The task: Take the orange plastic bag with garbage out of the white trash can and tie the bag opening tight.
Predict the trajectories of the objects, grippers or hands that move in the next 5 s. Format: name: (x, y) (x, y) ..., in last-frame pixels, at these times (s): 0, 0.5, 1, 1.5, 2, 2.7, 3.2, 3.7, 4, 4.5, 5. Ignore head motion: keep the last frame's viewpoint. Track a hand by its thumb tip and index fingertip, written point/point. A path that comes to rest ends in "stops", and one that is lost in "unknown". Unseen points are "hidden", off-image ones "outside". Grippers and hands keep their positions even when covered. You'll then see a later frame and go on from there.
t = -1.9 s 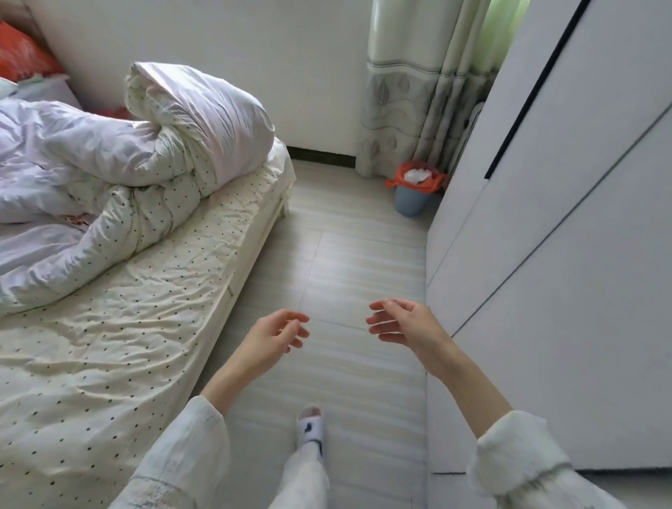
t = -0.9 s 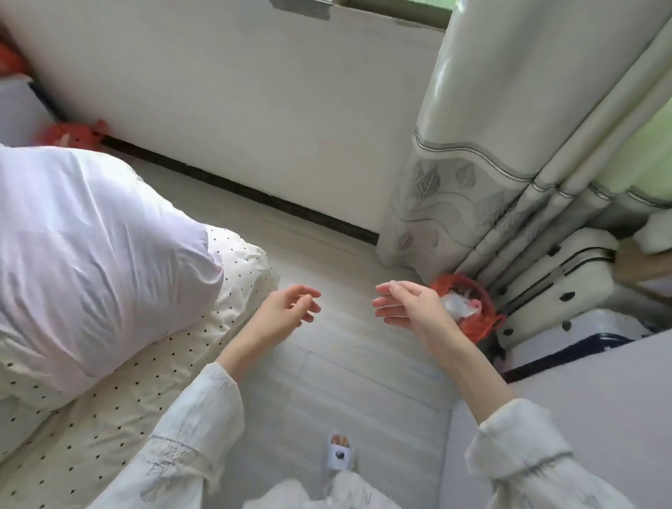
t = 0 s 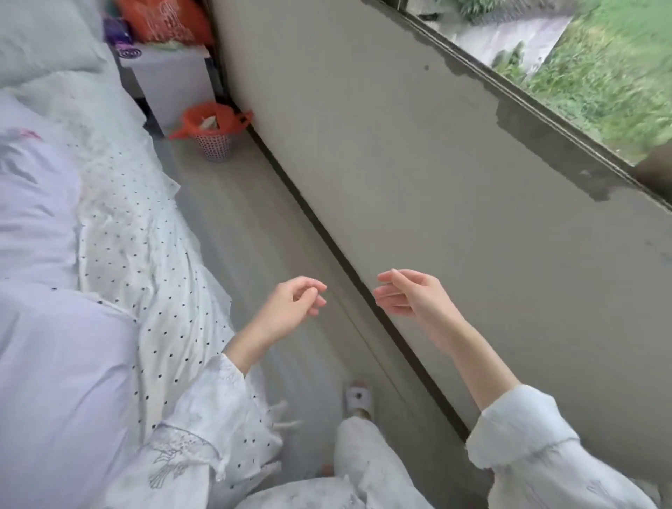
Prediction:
orange plastic garbage bag: (211, 121) (211, 121) (211, 121) (211, 121) (211, 121) (206, 112) (194, 75) (183, 45) (184, 38) (181, 33) (185, 41)
white perforated trash can: (215, 141) (215, 141) (215, 141) (215, 141) (215, 141) (215, 141) (215, 141) (210, 113) (216, 109) (213, 108) (216, 119)
left hand: (313, 289)/(327, 289) (247, 127)/(257, 126) (161, 56)/(170, 56) (156, 44)/(163, 46) (177, 96)/(179, 93) (174, 125)/(177, 117) (178, 77)/(179, 75) (169, 44)/(172, 44) (174, 38)/(178, 38) (166, 35)/(167, 33) (179, 52)/(179, 53)
right hand: (389, 275)/(375, 281) (301, 98)/(294, 108) (208, 32)/(203, 42) (207, 29)/(203, 33) (225, 81)/(225, 88) (239, 112)/(239, 111) (215, 78)/(214, 74) (201, 44)/(198, 42) (197, 41)/(194, 39) (194, 31)/(193, 32) (196, 32)/(196, 33)

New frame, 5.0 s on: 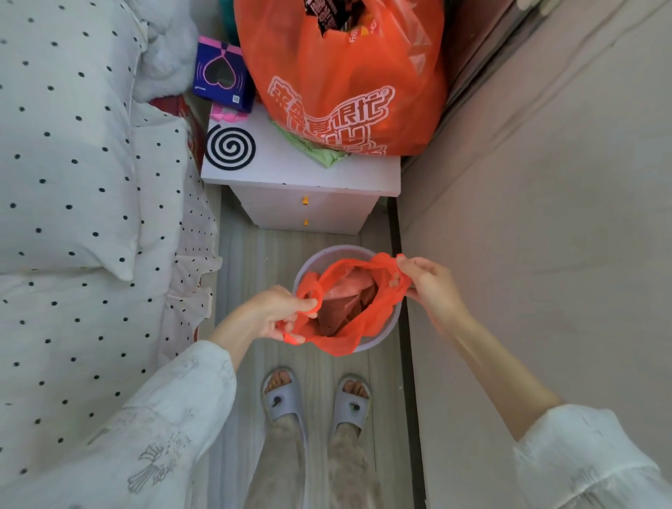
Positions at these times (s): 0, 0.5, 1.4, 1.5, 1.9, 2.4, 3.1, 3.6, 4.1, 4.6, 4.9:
orange plastic garbage bag: (349, 302) (349, 299) (327, 294) (324, 298) (341, 388) outside outside (327, 467) (330, 451) (325, 459) (323, 449)
white perforated trash can: (346, 297) (337, 292) (308, 293) stops
left hand: (321, 301)/(318, 315) (311, 275)/(316, 294) (276, 236)/(288, 241) (265, 228)/(280, 234) (253, 324)/(278, 315) outside outside/(288, 500) (295, 422)/(301, 423) (295, 426)/(290, 419) (301, 438)/(279, 422) (298, 418)/(293, 403)
right hand: (395, 258)/(395, 278) (401, 268)/(398, 287) (415, 250)/(393, 269) (419, 252)/(393, 274) (471, 356)/(437, 381) outside (377, 504)/(377, 492) (351, 434)/(367, 408) (350, 422)/(378, 385) (364, 418)/(359, 434) (368, 425)/(358, 437)

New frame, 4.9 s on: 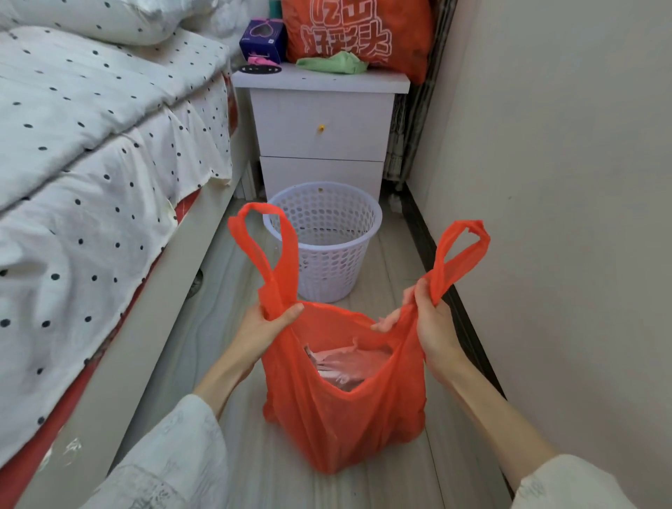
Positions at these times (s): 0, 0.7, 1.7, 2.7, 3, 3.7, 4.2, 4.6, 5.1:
orange plastic garbage bag: (344, 382) (332, 399) (327, 430) (337, 450) (337, 449) (339, 437) (336, 438) (335, 434) (335, 443)
left hand: (302, 301)/(295, 293) (291, 315)/(299, 310) (272, 339)/(281, 325) (335, 352)/(329, 383) (350, 373)/(337, 399) (331, 345)/(348, 368) (322, 346)/(314, 382) (298, 315)/(304, 307) (230, 346)/(234, 338)
right hand: (419, 277)/(405, 303) (375, 335)/(373, 317) (392, 316)/(392, 346) (346, 339)/(348, 361) (385, 320)/(357, 349) (373, 348)/(361, 350) (365, 350)/(356, 340) (371, 332)/(354, 331) (469, 335)/(458, 364)

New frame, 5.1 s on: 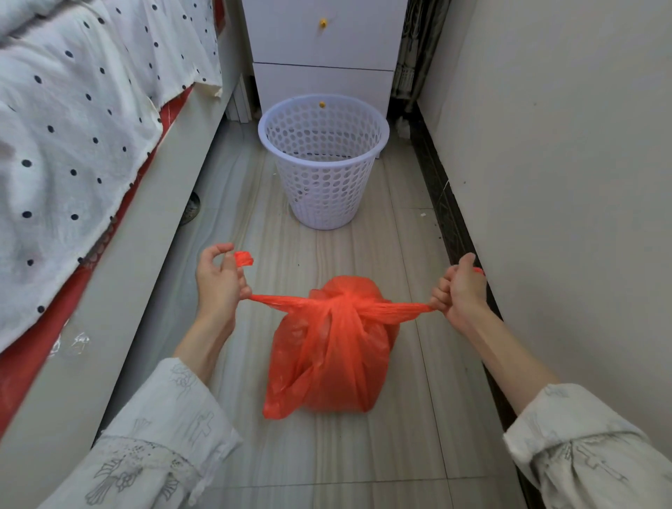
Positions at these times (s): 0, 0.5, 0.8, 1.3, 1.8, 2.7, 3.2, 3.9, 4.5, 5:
orange plastic garbage bag: (334, 346) (360, 351) (357, 350) (358, 351) (358, 358) (337, 360) (344, 371) (357, 352) (352, 358) (335, 363)
left hand: (229, 258)/(233, 249) (225, 273)/(228, 260) (242, 245)/(236, 241) (291, 272)/(307, 284) (280, 269)/(293, 286) (325, 246)/(341, 258) (331, 333)/(318, 298) (366, 304)/(363, 329) (359, 320)/(363, 310) (346, 323)/(349, 324)
right hand: (474, 251)/(459, 277) (499, 266)/(490, 294) (496, 262)/(473, 272) (415, 270)/(390, 292) (436, 275)/(426, 302) (304, 333)/(316, 329) (325, 299)/(332, 320) (359, 282)/(360, 296) (366, 296)/(369, 308) (361, 335)/(360, 328)

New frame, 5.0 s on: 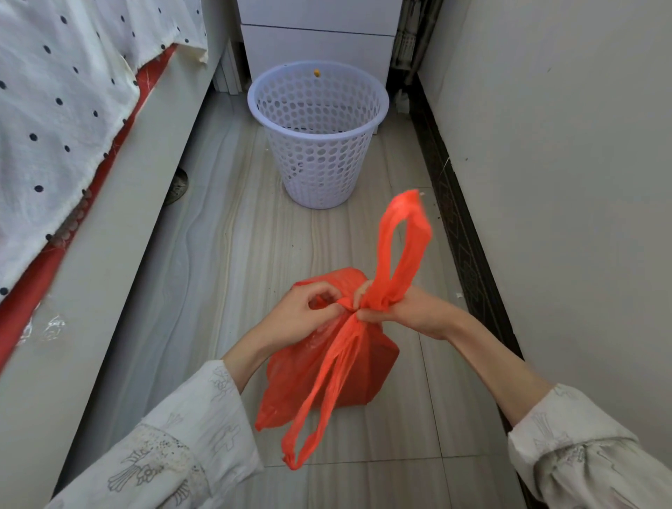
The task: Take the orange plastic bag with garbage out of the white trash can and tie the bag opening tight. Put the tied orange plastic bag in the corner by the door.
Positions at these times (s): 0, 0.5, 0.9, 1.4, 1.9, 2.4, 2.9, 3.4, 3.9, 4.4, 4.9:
orange plastic garbage bag: (331, 346) (341, 350) (337, 349) (338, 355) (370, 337) (392, 319) (346, 312) (372, 283) hidden hidden hidden
left hand: (342, 306)/(345, 306) (355, 304)/(349, 306) (349, 301)/(347, 314) (348, 310)/(348, 308) (362, 300)/(350, 310) (380, 302)/(368, 314) (323, 327)/(315, 332) unknown
right hand: (358, 318)/(357, 311) (361, 296)/(359, 292) (357, 295)/(348, 283) (354, 304)/(352, 292) (387, 270)/(389, 272) (410, 253)/(416, 253) (387, 290)/(385, 287) (506, 137)/(479, 171) unknown

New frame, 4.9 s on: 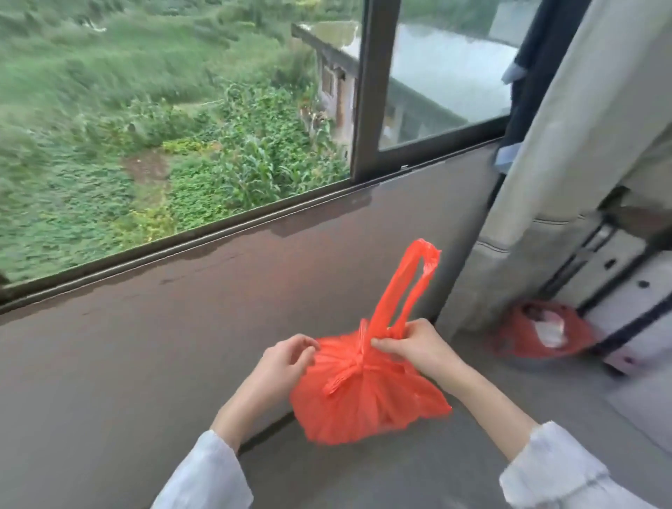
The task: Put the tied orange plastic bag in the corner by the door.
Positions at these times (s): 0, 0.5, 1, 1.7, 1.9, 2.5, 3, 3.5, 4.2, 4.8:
orange plastic garbage bag: (361, 386) (596, 325) outside outside hidden hidden hidden hidden hidden hidden
left hand: (313, 351)/(324, 355) (554, 258)/(566, 267) outside outside unknown
right hand: (369, 343)/(372, 352) (631, 299)/(630, 297) outside outside unknown

